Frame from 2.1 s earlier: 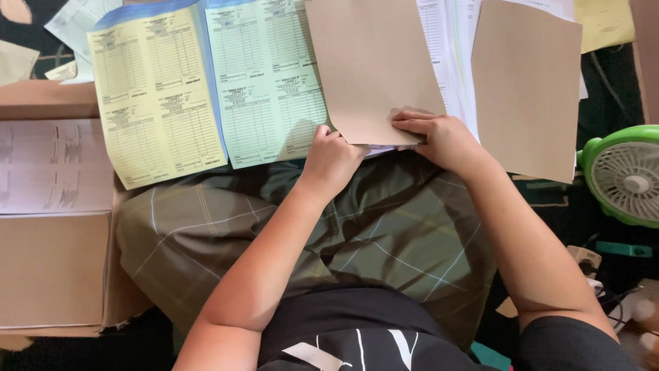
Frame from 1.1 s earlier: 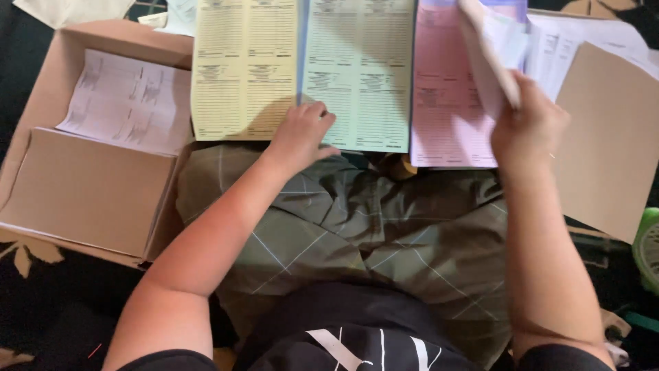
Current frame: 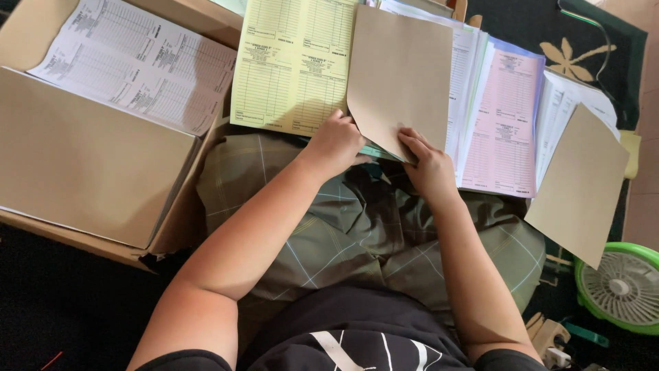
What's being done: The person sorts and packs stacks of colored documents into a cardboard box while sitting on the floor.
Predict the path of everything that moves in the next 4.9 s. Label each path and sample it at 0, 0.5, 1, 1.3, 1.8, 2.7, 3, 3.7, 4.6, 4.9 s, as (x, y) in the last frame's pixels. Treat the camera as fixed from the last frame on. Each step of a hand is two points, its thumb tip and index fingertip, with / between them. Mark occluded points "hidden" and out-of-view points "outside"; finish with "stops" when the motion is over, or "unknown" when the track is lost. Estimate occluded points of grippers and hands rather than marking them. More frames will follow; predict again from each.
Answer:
bundle of colored forms with brown cover: (404, 82) (404, 82) (405, 83) (405, 81) (336, 29) (298, 54) (300, 51) (297, 49) (292, 58) (294, 59)
left hand: (367, 157)/(356, 148) (368, 141)/(367, 147) (380, 136)/(372, 142) (374, 123)/(370, 128) (266, 137)/(272, 92) (252, 121)/(259, 111) (256, 111)/(258, 116) (249, 126)/(250, 133) (243, 125)/(246, 129) (251, 124)/(246, 127)
right hand: (404, 164)/(399, 137) (401, 160)/(397, 138) (390, 160)/(398, 135) (412, 154)/(402, 133) (364, 79)/(343, 51) (315, 114)/(303, 113) (305, 112)/(304, 107) (300, 119)/(298, 107) (300, 135)/(297, 104) (301, 135)/(297, 103)

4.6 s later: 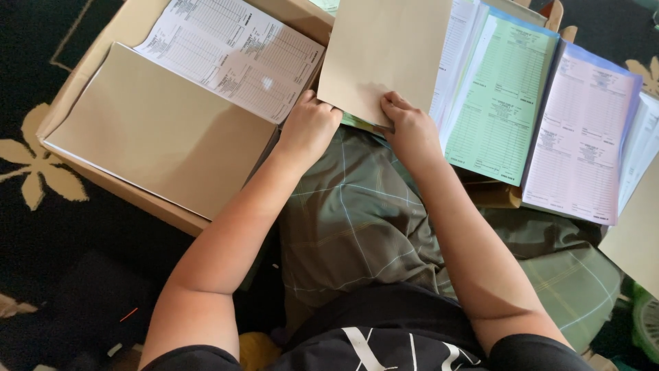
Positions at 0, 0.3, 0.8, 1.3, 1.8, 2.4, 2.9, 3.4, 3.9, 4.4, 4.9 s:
bundle of colored forms with brown cover: (387, 57) (388, 58) outside (526, 115) (552, 114) (610, 103) outside (553, 125) (597, 120) (610, 84) (582, 96)
left hand: (329, 118)/(331, 122) (336, 118)/(330, 121) (410, 13)/outside (459, 98)/(443, 84) (497, 94)/(471, 75) (531, 98)/(506, 60) (534, 86)/(544, 56) (504, 110)/(515, 92) (522, 85)/(501, 53) (517, 77)/(535, 55) (513, 86)/(502, 63)
right hand: (378, 133)/(380, 102) (379, 133)/(380, 102) (476, 66)/(472, 60) (611, 142)/(600, 150) (582, 159)/(596, 147) (645, 146)/(658, 136) outside (576, 158)/(595, 134) (658, 160)/outside (615, 150)/(638, 132) (597, 144)/(630, 136)

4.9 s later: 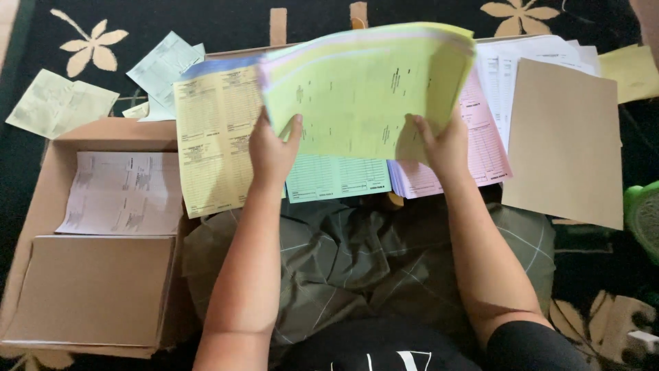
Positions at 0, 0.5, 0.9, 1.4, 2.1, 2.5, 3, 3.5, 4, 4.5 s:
bundle of colored forms with brown cover: (366, 93) (379, 90) (381, 88) (376, 121) (377, 96) (371, 91) (370, 111) (367, 106) (364, 113) (384, 84)
left hand: (301, 117)/(282, 105) (282, 134)/(264, 107) (313, 116)/(304, 106) (295, 134)/(271, 103) (289, 131)/(280, 110) (296, 119)/(279, 105) (287, 129)/(269, 107) (316, 121)/(324, 98) (285, 116)/(234, 98) (286, 124)/(286, 113)
right hand: (416, 118)/(437, 98) (439, 122)/(452, 101) (417, 117)/(424, 110) (443, 118)/(462, 100) (450, 119)/(464, 86) (419, 111)/(437, 93) (446, 118)/(453, 88) (412, 122)/(413, 126) (432, 105)/(440, 98) (441, 115)/(449, 99)

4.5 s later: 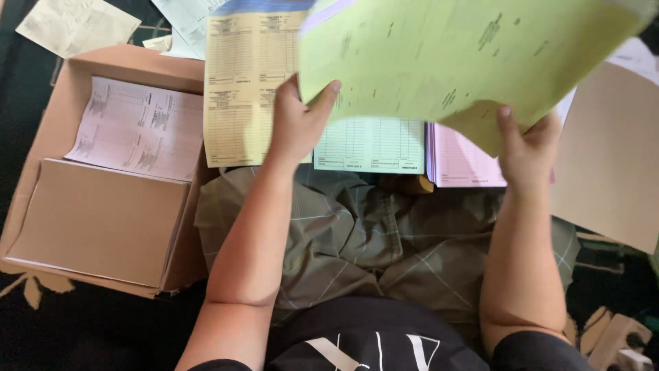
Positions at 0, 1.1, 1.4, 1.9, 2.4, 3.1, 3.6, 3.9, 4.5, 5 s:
bundle of colored forms with brown cover: (453, 60) (425, 87) (412, 75) (425, 94) (440, 75) (421, 75) (437, 86) (454, 81) (425, 89) (430, 76)
left hand: (338, 85)/(337, 73) (332, 73)/(305, 52) (360, 86)/(367, 61) (336, 85)/(289, 60) (336, 90)/(332, 81) (327, 82)/(328, 68) (338, 88)/(336, 73) (340, 86)/(336, 66) (327, 86)/(317, 51) (338, 73)/(327, 57)
right hand: (505, 106)/(515, 89) (505, 94)/(525, 77) (461, 106)/(459, 84) (497, 97)/(507, 99) (509, 106)/(531, 73) (482, 106)/(488, 89) (474, 98)/(498, 81) (513, 104)/(528, 88) (524, 104)/(547, 71) (494, 97)/(497, 70)

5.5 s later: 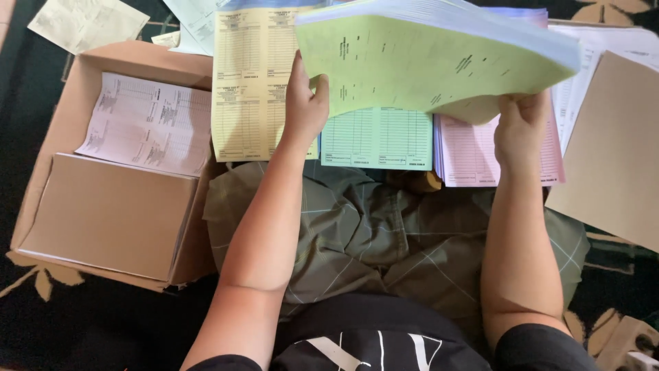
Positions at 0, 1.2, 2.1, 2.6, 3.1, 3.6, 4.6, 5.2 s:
bundle of colored forms with brown cover: (432, 60) (426, 95) (427, 87) (438, 68) (422, 84) (387, 90) (401, 34) (423, 30)
left hand: (323, 75)/(297, 50) (335, 99)/(307, 62) (326, 92)/(310, 59) (322, 84)/(320, 64) (327, 93)/(327, 87) (323, 86)/(316, 76) (335, 85)/(340, 58) (342, 84)/(333, 62)
right hand: (505, 99)/(516, 65) (502, 124)/(527, 84) (508, 107)/(527, 91) (501, 104)/(504, 103) (500, 106)/(533, 68) (442, 62)/(438, 53) (393, 91)/(391, 86) (406, 86)/(428, 69)

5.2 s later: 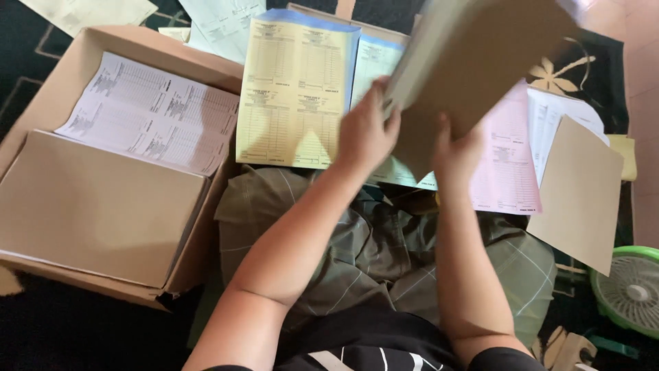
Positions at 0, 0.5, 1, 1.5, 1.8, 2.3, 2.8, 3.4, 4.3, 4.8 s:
bundle of colored forms with brown cover: (474, 72) (479, 85) (498, 71) (459, 79) (328, 93) (175, 65) (151, 110) (148, 115) (136, 119) (136, 119)
left hand: (395, 105)/(392, 85) (410, 85)/(376, 43) (402, 95)/(398, 67) (389, 109)/(387, 96) (310, 93)/(309, 71) (53, 91)/(52, 57) (70, 165)/(50, 157) (68, 166)/(56, 159) stops
right hand: (446, 116)/(463, 104) (485, 113)/(502, 101) (480, 119)/(506, 89) (460, 131)/(466, 123) (442, 137)/(443, 97) (216, 80)/(218, 67) (208, 118)/(216, 110) (224, 124)/(230, 108) (222, 167)/(214, 175) (221, 169)/(220, 176)

